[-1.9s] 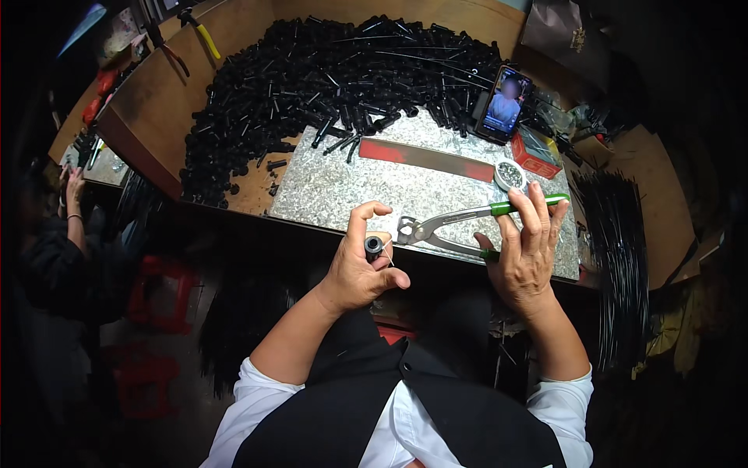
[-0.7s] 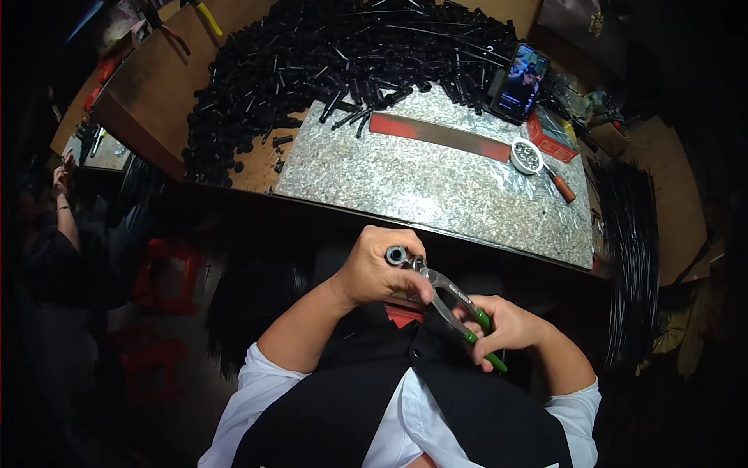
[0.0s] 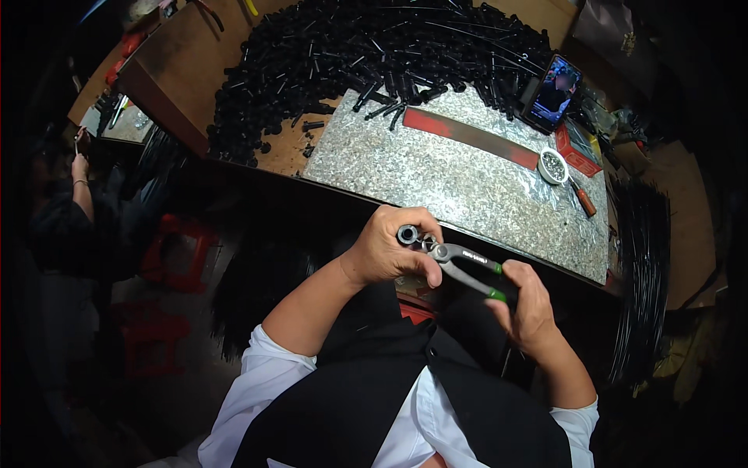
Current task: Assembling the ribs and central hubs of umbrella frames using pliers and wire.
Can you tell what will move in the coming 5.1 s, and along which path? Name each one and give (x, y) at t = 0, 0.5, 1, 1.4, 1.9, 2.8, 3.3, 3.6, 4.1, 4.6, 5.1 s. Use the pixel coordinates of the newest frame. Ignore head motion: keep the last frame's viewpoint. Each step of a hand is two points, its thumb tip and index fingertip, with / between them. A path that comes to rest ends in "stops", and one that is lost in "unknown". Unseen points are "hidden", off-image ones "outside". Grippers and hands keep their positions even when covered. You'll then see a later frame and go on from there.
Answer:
green-handled pliers: (473, 271) (478, 273) (475, 274) (477, 268) (488, 256) (533, 151) (547, 140) (482, 214) (449, 268) (445, 258) (450, 255)
umbrella frame with black hub: (408, 235) (421, 237) (423, 238) (425, 235) (424, 237) (401, 243) (407, 240) (413, 237) (410, 240) hidden hidden
left hand: (435, 293)/(437, 245) (456, 289)/(447, 243) (457, 294)/(452, 227) (461, 287)/(451, 222) (468, 281)/(446, 216) (443, 281)/(423, 216) (449, 277)/(428, 211) (457, 271)/(431, 210) (447, 267)/(428, 210) (458, 281)/(434, 211) (455, 284)/(435, 212)
right hand: (491, 295)/(508, 267) (497, 304)/(494, 255) (505, 304)/(479, 267) (504, 295)/(487, 265) (498, 273)/(502, 261) (552, 168)/(554, 165) (553, 160)/(558, 158) (476, 226)/(476, 226) (441, 271)/(449, 252) (436, 269)/(447, 247) (433, 267)/(445, 241)

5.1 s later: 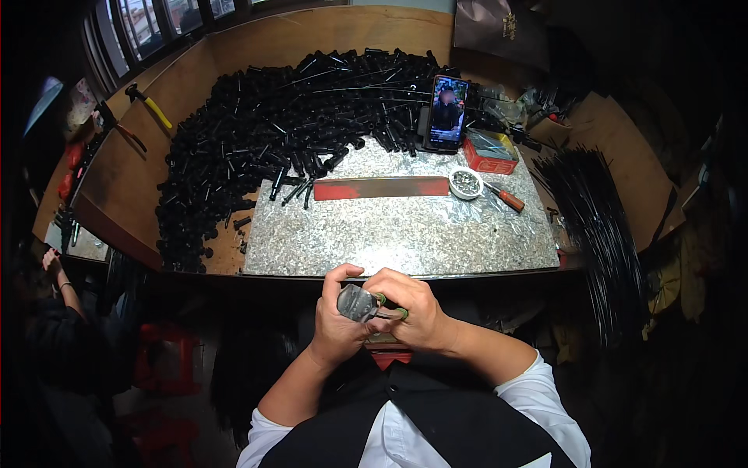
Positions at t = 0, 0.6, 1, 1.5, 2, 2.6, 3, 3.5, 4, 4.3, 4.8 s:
green-handled pliers: (376, 308) (381, 340) (367, 282) (398, 307) (396, 311) (400, 307) (402, 307) (399, 312) (397, 317) (395, 314) (413, 283)
umbrella frame with black hub: hidden (345, 310) (341, 312) (312, 301) (331, 304) (338, 305) (338, 307) (338, 305) (329, 308) (333, 304) (286, 295)
left hand: (394, 329)/(357, 273) (387, 323)/(360, 273) (376, 351)/(357, 275) (353, 330)/(327, 265) (385, 325)/(343, 272) (390, 320)/(348, 274) (386, 320)/(349, 281) (386, 324)/(352, 282) (381, 333)/(347, 283) (380, 312)/(352, 283) (300, 294)/(292, 266)
right hand: (366, 322)/(367, 298) (360, 323)/(368, 308) (351, 327)/(361, 302) (436, 323)/(406, 284) (430, 317)/(408, 281) (443, 305)/(417, 275) (442, 303)/(415, 275) (445, 316)/(410, 283) (440, 321)/(405, 295) (441, 318)/(404, 294) (431, 311)/(423, 264)

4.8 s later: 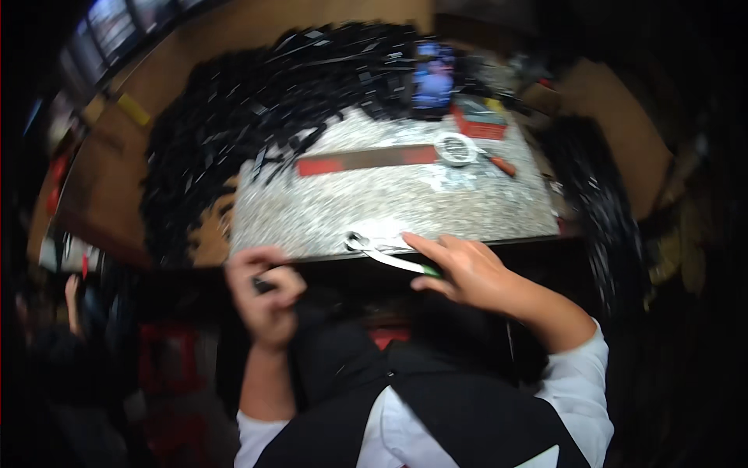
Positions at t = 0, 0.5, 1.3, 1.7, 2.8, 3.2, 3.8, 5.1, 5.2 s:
green-handled pliers: (400, 257) (437, 204) stops
umbrella frame with black hub: (262, 284) (73, 339) hidden hidden hidden hidden hidden hidden hidden
bunch of black umbrella ribs: hidden hidden hidden hidden (610, 124) (607, 98) (458, 81) (334, 125) (334, 125)
left hand: (276, 281)/(267, 251) (40, 315)/(39, 272) (238, 293)/(225, 293) (257, 288)/(251, 288) (312, 304)/(306, 286) (328, 307)/(324, 286) (382, 300)/(387, 279) (243, 185)/(237, 172) (233, 184)/(233, 166)
right hand: (423, 286)/(409, 236) (505, 183)/(507, 168) (598, 191)/(600, 188) (596, 192)/(601, 191) (618, 154)/(625, 162) (617, 123)/(619, 134) (533, 94)/(527, 122) (410, 153)/(424, 158) (414, 153)/(428, 158)

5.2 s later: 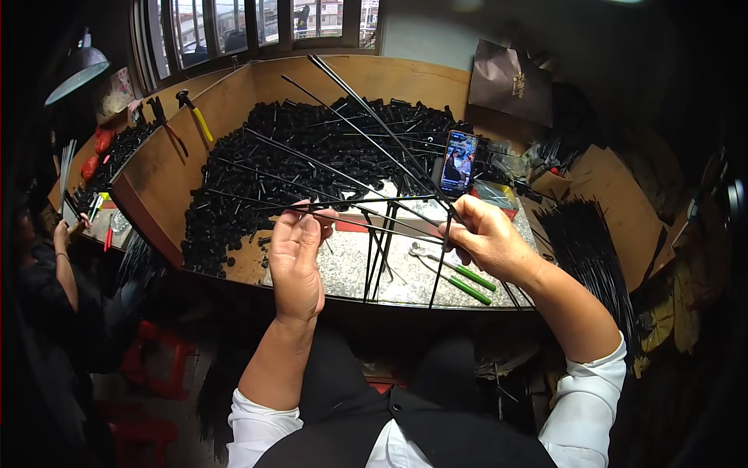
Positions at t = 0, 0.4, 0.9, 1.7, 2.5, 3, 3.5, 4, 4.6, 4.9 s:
bunch of black umbrella ribs: (392, 197) (393, 196) (362, 202) (371, 207) (348, 230) (343, 225) (343, 224) (391, 224) (371, 227) (379, 209)
left hand: (312, 219)/(313, 206) (310, 223)/(311, 227) (219, 183)/(213, 179) (417, 285)/(370, 190) (364, 209)/(367, 201) (361, 207)/(359, 200) (367, 210)/(364, 205) (414, 223)/(411, 214) (393, 224)/(396, 212) (386, 190)/(388, 185)
right hand: (441, 226)/(450, 231) (443, 225)/(455, 229) (434, 257)/(445, 249) (411, 243)/(413, 219) (559, 263)/(566, 262) (589, 269)/(592, 268) (603, 254)/(605, 256) (517, 205)/(514, 212) (415, 310)/(412, 316) (441, 296)/(433, 308)

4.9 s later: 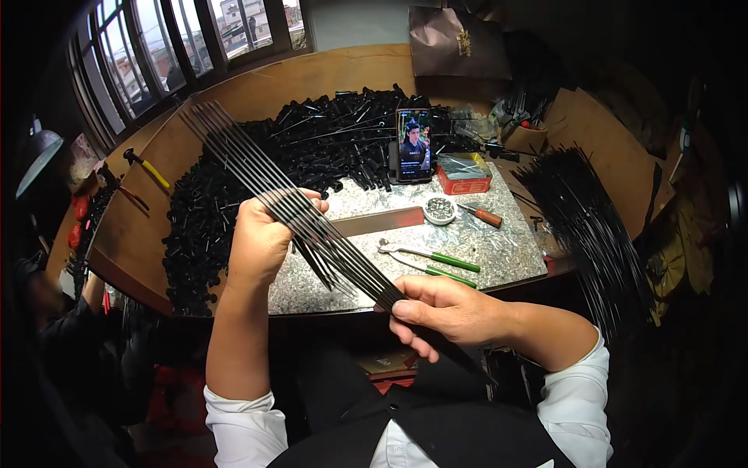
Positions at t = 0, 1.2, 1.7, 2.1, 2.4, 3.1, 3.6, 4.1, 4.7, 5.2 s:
bunch of black umbrella ribs: (310, 228) (361, 279) (368, 267) stops
left hand: (316, 204)/(319, 197) (376, 336)/(380, 286) (391, 322)/(383, 269) (388, 320)/(375, 267) (391, 322)/(377, 265) (386, 321)/(374, 269) (388, 326)/(376, 267) (376, 318)/(374, 266) stops
right hand: (396, 307)/(393, 319) (386, 326)/(381, 316) (386, 327)/(382, 311) (435, 308)/(419, 292) (464, 183)/(462, 174) (477, 172)/(477, 169) (476, 168)/(475, 169) (439, 178)/(422, 172) (398, 209)/(386, 202) (399, 209)/(387, 202)

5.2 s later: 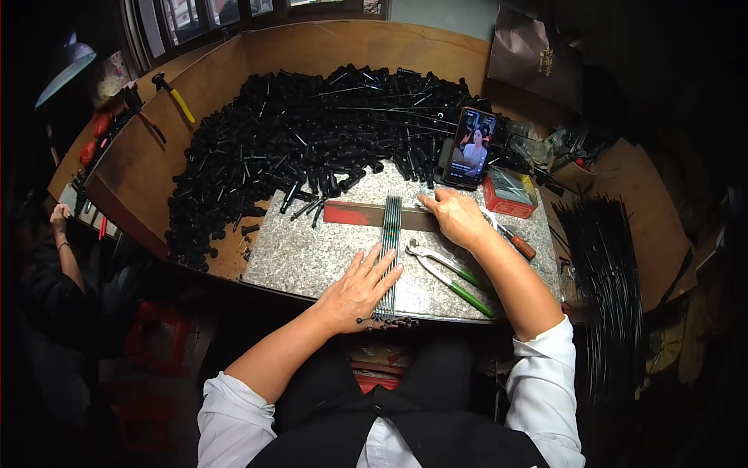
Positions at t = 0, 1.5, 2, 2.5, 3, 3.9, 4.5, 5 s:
left hand: (383, 322)/(400, 265) (384, 316)/(399, 264) (395, 331)/(407, 272) (387, 324)/(405, 269) (385, 321)/(406, 270) (385, 316)/(401, 268) (387, 315)/(401, 267) unknown
right hand: (437, 210)/(426, 198) (431, 204)/(422, 196) (415, 200)/(415, 193) (526, 188)/(524, 189) (534, 188)/(531, 184) (443, 207)/(436, 201) (442, 207)/(437, 201) (442, 207)/(429, 196)

